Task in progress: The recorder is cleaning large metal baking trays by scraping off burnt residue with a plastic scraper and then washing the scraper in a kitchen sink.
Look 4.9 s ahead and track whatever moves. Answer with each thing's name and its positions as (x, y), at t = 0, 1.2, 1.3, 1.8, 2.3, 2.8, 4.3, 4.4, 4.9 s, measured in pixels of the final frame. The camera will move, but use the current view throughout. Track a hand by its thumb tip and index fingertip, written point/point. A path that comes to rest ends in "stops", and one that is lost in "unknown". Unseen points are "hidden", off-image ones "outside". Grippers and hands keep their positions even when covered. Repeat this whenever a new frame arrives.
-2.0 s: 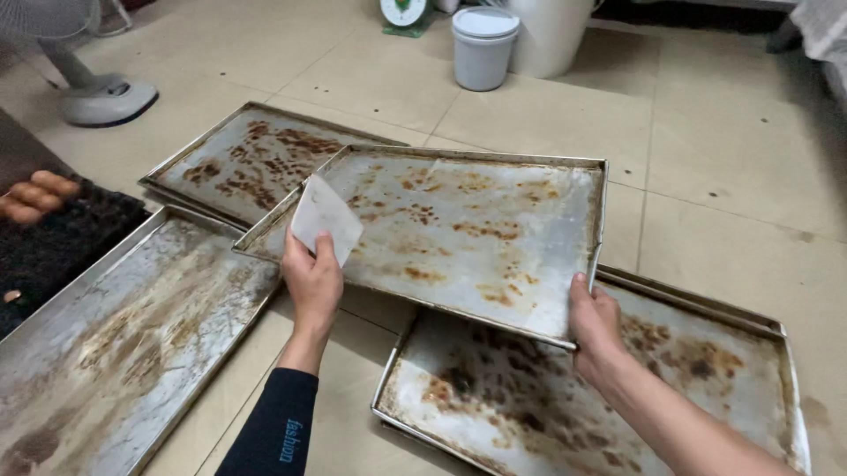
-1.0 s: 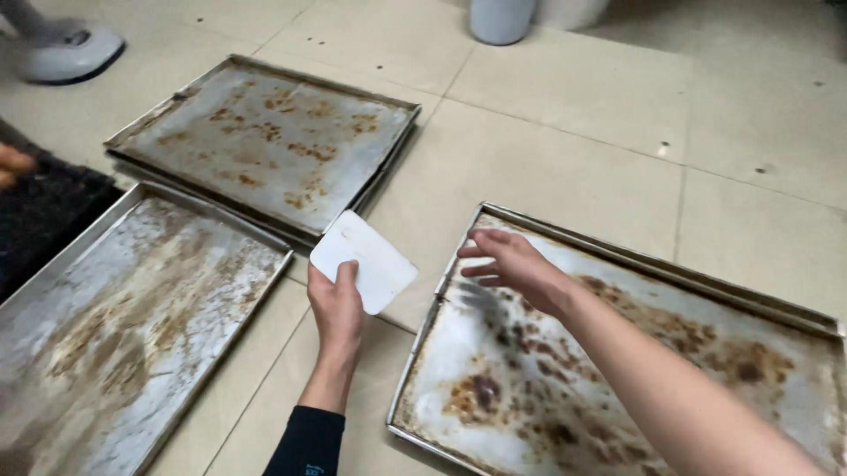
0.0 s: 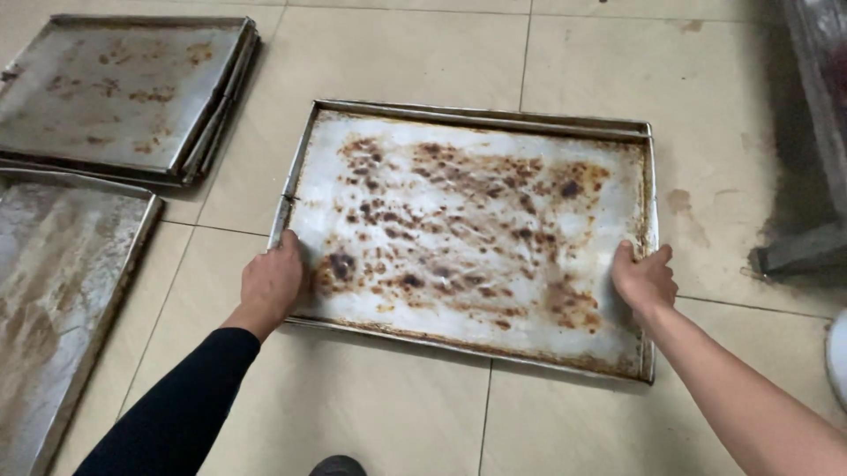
white plastic scraper: hidden (473, 226) (540, 236) (486, 192) (435, 152) (438, 132) (638, 261) (628, 291) (587, 211)
metal baking tray with dense burnt spots and wired rim: (463, 231) (456, 233) (455, 235) (465, 241) (464, 240) (460, 239) (440, 228) stops
left hand: (291, 258)/(286, 246) (471, 254)/(469, 227) (520, 253)/(520, 235) (324, 172)/(309, 157) (433, 171)/(423, 147) (436, 144)/(434, 134) (623, 254)/(645, 248) (612, 287)/(635, 276) (574, 217)/(577, 197)
right hand: (621, 245)/(669, 250) (581, 208)/(586, 192) (578, 199)/(580, 187) (548, 237)/(561, 201) (535, 216)/(541, 187) (550, 200)/(560, 167) (666, 213)/(670, 178) (666, 216)/(668, 182) (676, 274)/(663, 265)

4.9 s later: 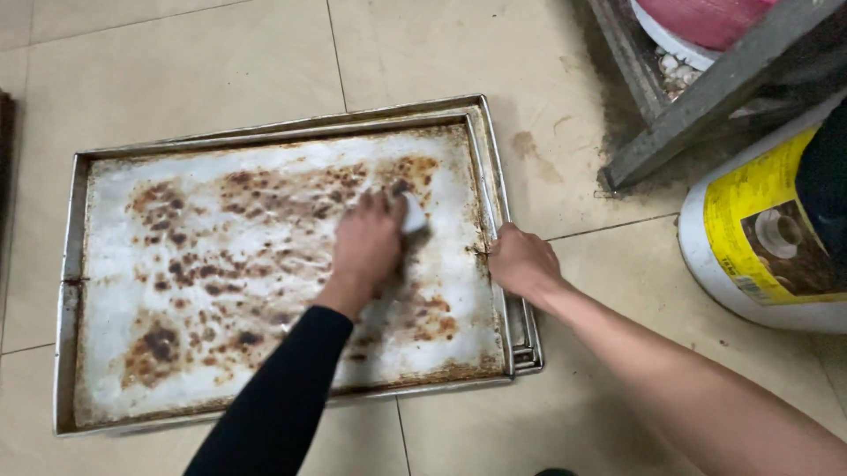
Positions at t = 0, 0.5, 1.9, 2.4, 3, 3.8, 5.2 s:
white plastic scraper: (409, 214) (331, 247) (265, 340) (476, 301) (450, 304) outside outside
metal baking tray with dense burnt spots and wired rim: (281, 264) (294, 272) (290, 275) (290, 279) (294, 284) (4, 287) outside
left hand: (396, 224)/(395, 202) (335, 280)/(335, 249) (273, 334)/(235, 310) (486, 320)/(461, 290) (448, 299)/(428, 271) outside outside
right hand: (506, 259)/(498, 250) (499, 250)/(494, 245) (498, 282)/(493, 288) (501, 282)/(495, 299) (505, 278)/(485, 296) (361, 215)/(350, 191) outside

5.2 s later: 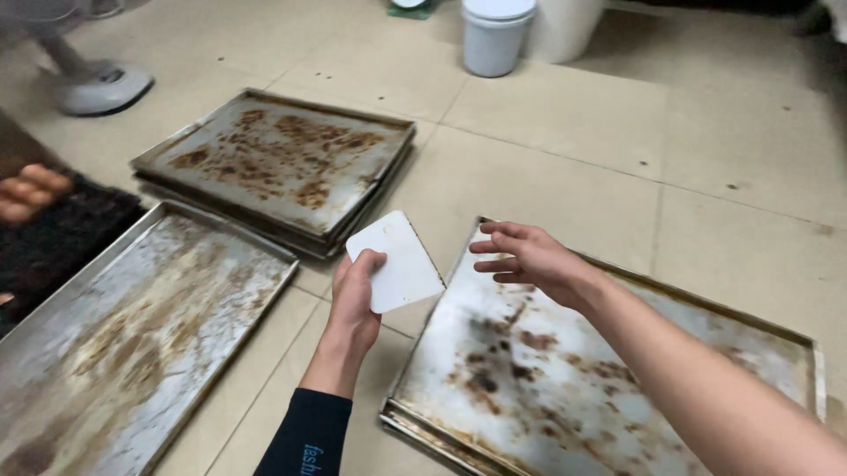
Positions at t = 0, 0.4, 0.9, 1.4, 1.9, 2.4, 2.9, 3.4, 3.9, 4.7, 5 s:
white plastic scraper: (396, 262) (778, 325) outside hidden outside (807, 404) outside outside outside (412, 354) (465, 367)
metal baking tray with dark streaks and yellowed edges: (596, 370) (596, 370) (596, 370) (596, 370) (596, 370) (596, 370) (596, 370) (596, 370) (596, 370) (596, 370) (595, 388)
left hand: (378, 256)/(381, 239) (771, 318)/(781, 287) outside unknown
right hand: (494, 231)/(482, 228) outside outside outside outside (816, 472)/(797, 451) outside outside outside (635, 444)/(636, 413) (671, 441)/(684, 406)

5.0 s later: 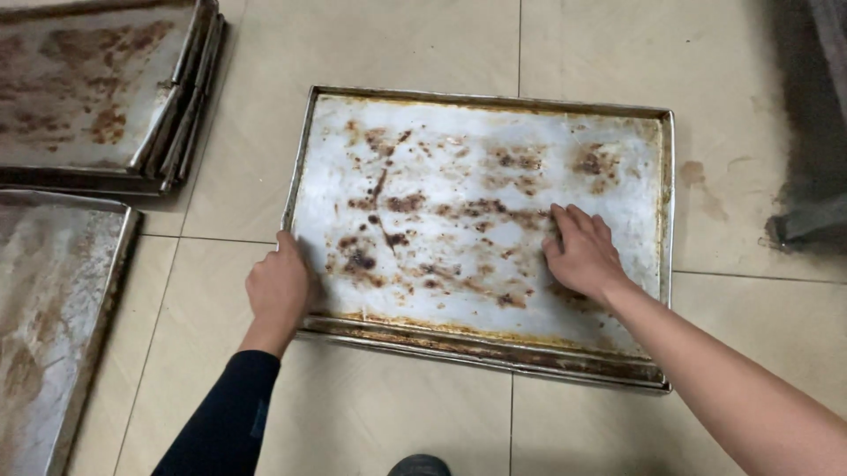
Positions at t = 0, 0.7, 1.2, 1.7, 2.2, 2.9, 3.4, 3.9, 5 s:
white plastic scraper: (332, 242) (468, 227) (568, 215) hidden hidden (481, 121) (409, 96) (627, 136) (649, 205)
metal baking tray with dark streaks and yellowed edges: (479, 218) (485, 215) (476, 211) (476, 211) (476, 211) (476, 211) (473, 212) (475, 199) (476, 206)
left hand: (304, 254)/(290, 249) (340, 209)/(312, 184) (554, 233)/(550, 216) (335, 168)/(319, 147) (447, 146)/(447, 116) (488, 137)/(481, 129) (417, 130)/(395, 106) (610, 144)/(610, 137) (651, 224)/(641, 198)
right hand: (546, 242)/(558, 205) (556, 221)/(564, 196) (605, 197)/(604, 181) (576, 173)/(575, 150) (557, 167)/(567, 134) (610, 165)/(620, 140) (673, 217)/(698, 187) (681, 218)/(699, 182) (677, 231)/(688, 190)

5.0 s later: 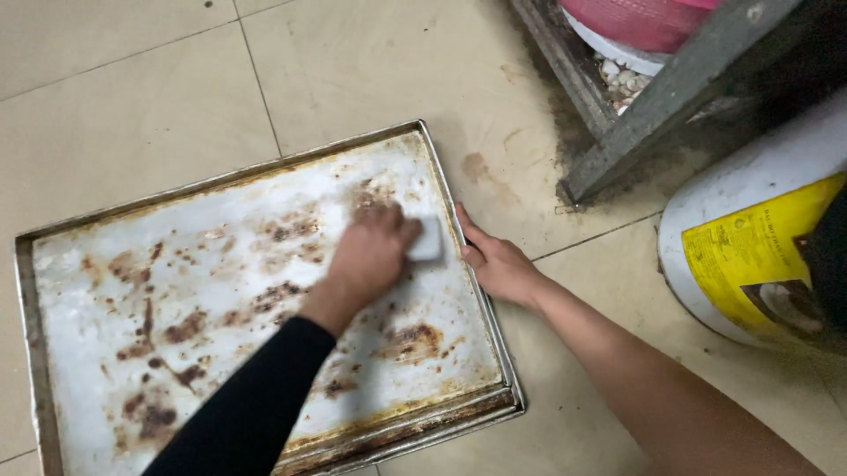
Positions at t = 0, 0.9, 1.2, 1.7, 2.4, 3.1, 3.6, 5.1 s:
white plastic scraper: (421, 239) (454, 320) (161, 339) (440, 317) (428, 337) (475, 358) (283, 382) (500, 310)
metal baking tray with dark streaks and yellowed edges: (258, 304) (275, 311) (276, 299) (274, 311) (274, 317) (267, 324) (269, 321) (267, 344)
left hand: (428, 259)/(412, 233) (428, 326)/(424, 314) (179, 350)/(149, 351) (440, 335)/(421, 329) (438, 366)/(415, 353) (445, 361)/(443, 339) (291, 377)/(249, 357) (499, 315)/(489, 284)
right hand: (460, 251)/(458, 203) (463, 252)/(463, 217) (467, 256)/(482, 270) (465, 260)/(478, 276) (478, 280)/(491, 303) (487, 295)/(494, 313) (485, 306)/(493, 309) (612, 254)/(584, 261)

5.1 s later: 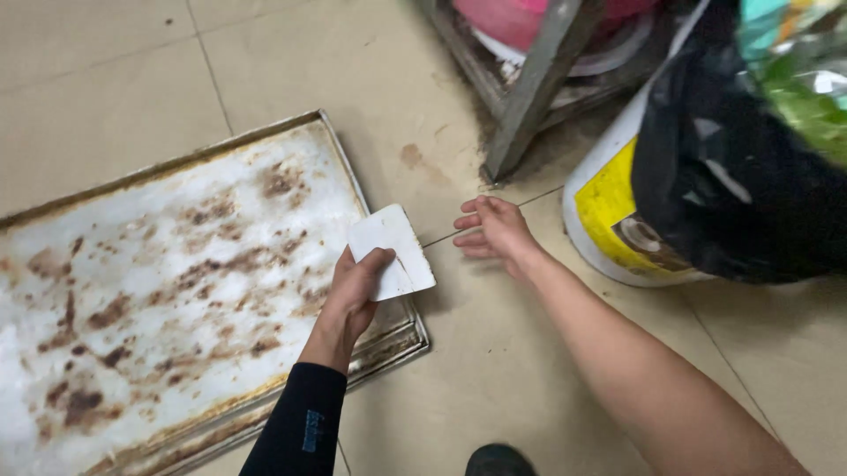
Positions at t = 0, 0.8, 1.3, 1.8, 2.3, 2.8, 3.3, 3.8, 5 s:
white plastic scraper: (392, 253) outside (198, 248) (222, 349) (193, 299) outside outside outside outside
metal baking tray with dark streaks and yellowed edges: (179, 291) (179, 291) (159, 307) (158, 307) (162, 290) (60, 267) outside outside outside
left hand: (389, 253)/(384, 234) outside (187, 282)/(171, 237) (252, 349)/(215, 345) (192, 300)/(174, 287) outside outside outside outside
right hand: (480, 200)/(464, 211) (514, 161)/(488, 159) (371, 256)/(383, 239) (353, 257)/(380, 237) (358, 231)/(378, 218) (300, 198)/(299, 164) (6, 229)/(38, 221) outside outside

